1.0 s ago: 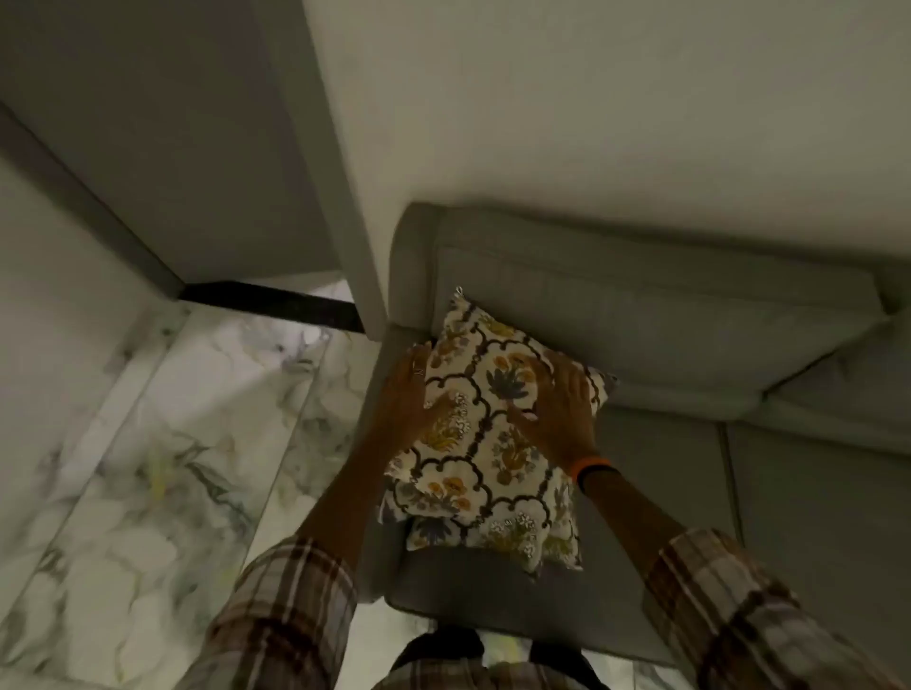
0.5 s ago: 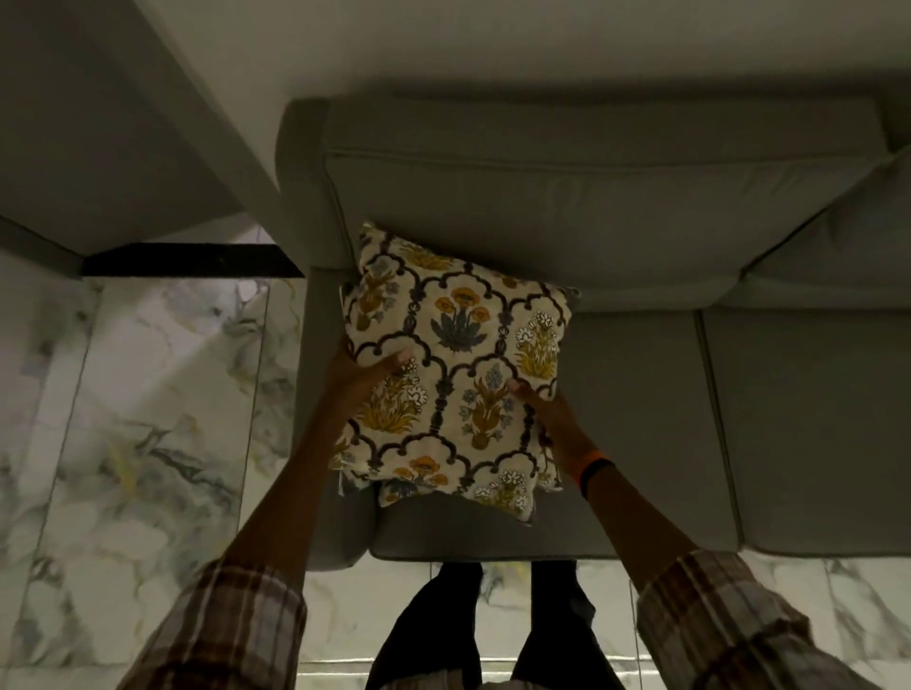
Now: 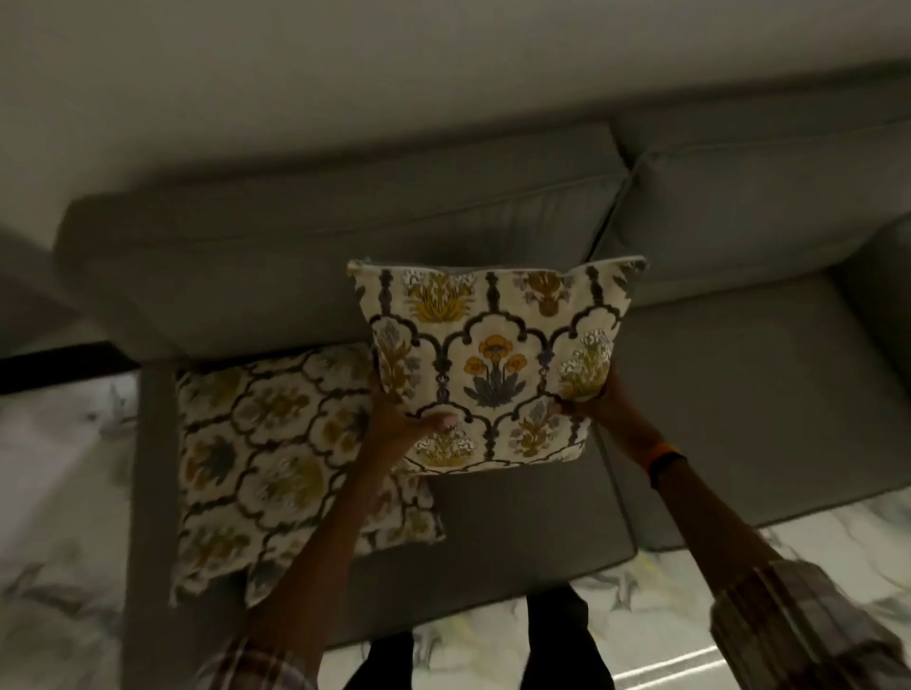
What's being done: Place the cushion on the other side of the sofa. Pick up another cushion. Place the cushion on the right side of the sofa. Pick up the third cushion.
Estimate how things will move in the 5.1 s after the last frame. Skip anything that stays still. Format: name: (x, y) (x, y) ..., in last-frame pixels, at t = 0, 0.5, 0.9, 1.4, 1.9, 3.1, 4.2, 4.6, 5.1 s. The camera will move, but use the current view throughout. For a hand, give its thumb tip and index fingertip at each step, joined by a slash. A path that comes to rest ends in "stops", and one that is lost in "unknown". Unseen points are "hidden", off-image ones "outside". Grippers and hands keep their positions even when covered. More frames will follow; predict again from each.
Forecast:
floral patterned cushion: (492, 364) (572, 325) (581, 326) (569, 326) stops
floral patterned cushion: (273, 462) (273, 462) (273, 462) (273, 462) (305, 453) (628, 392) (796, 286) (811, 293) (811, 293)
left hand: (460, 419)/(397, 370) (568, 367)/(533, 335) (579, 350)/(538, 327) (477, 416)/(441, 381) (243, 430)/(174, 435) (674, 435)/(618, 410) (884, 286)/(823, 265) (803, 352)/(755, 310) (609, 420)/(575, 385)
right hand: (554, 417)/(580, 353) (619, 342)/(632, 307) (618, 349)/(645, 308) (503, 407)/(525, 383) (321, 416)/(361, 401) (739, 396)/(732, 351) (902, 296)/outside (827, 341)/(865, 328) (607, 423)/(624, 388)

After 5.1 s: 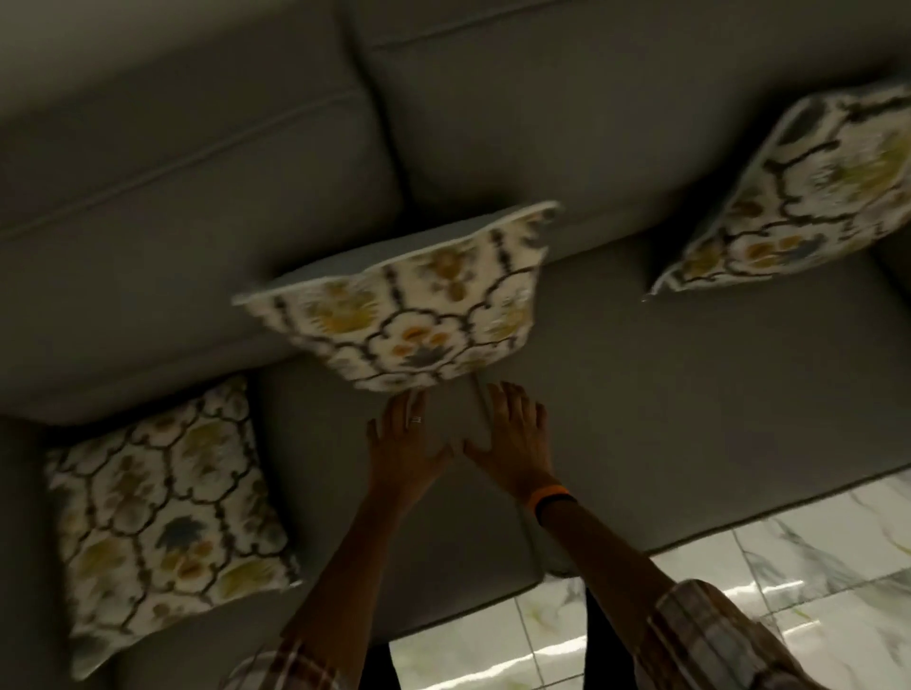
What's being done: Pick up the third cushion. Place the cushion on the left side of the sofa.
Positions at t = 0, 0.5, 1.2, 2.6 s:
floral patterned cushion: (410, 303) (410, 303) (410, 303) (430, 300)
floral patterned cushion: (168, 519) (246, 493) (158, 428) (115, 428)
left hand: (456, 444)/(421, 396) (112, 574)/(70, 553) (17, 508)/outside (394, 371)/(356, 331)
right hand: (460, 444)/(495, 389) (181, 522)/(233, 462) (128, 497)/(135, 447) (478, 342)/(504, 281)

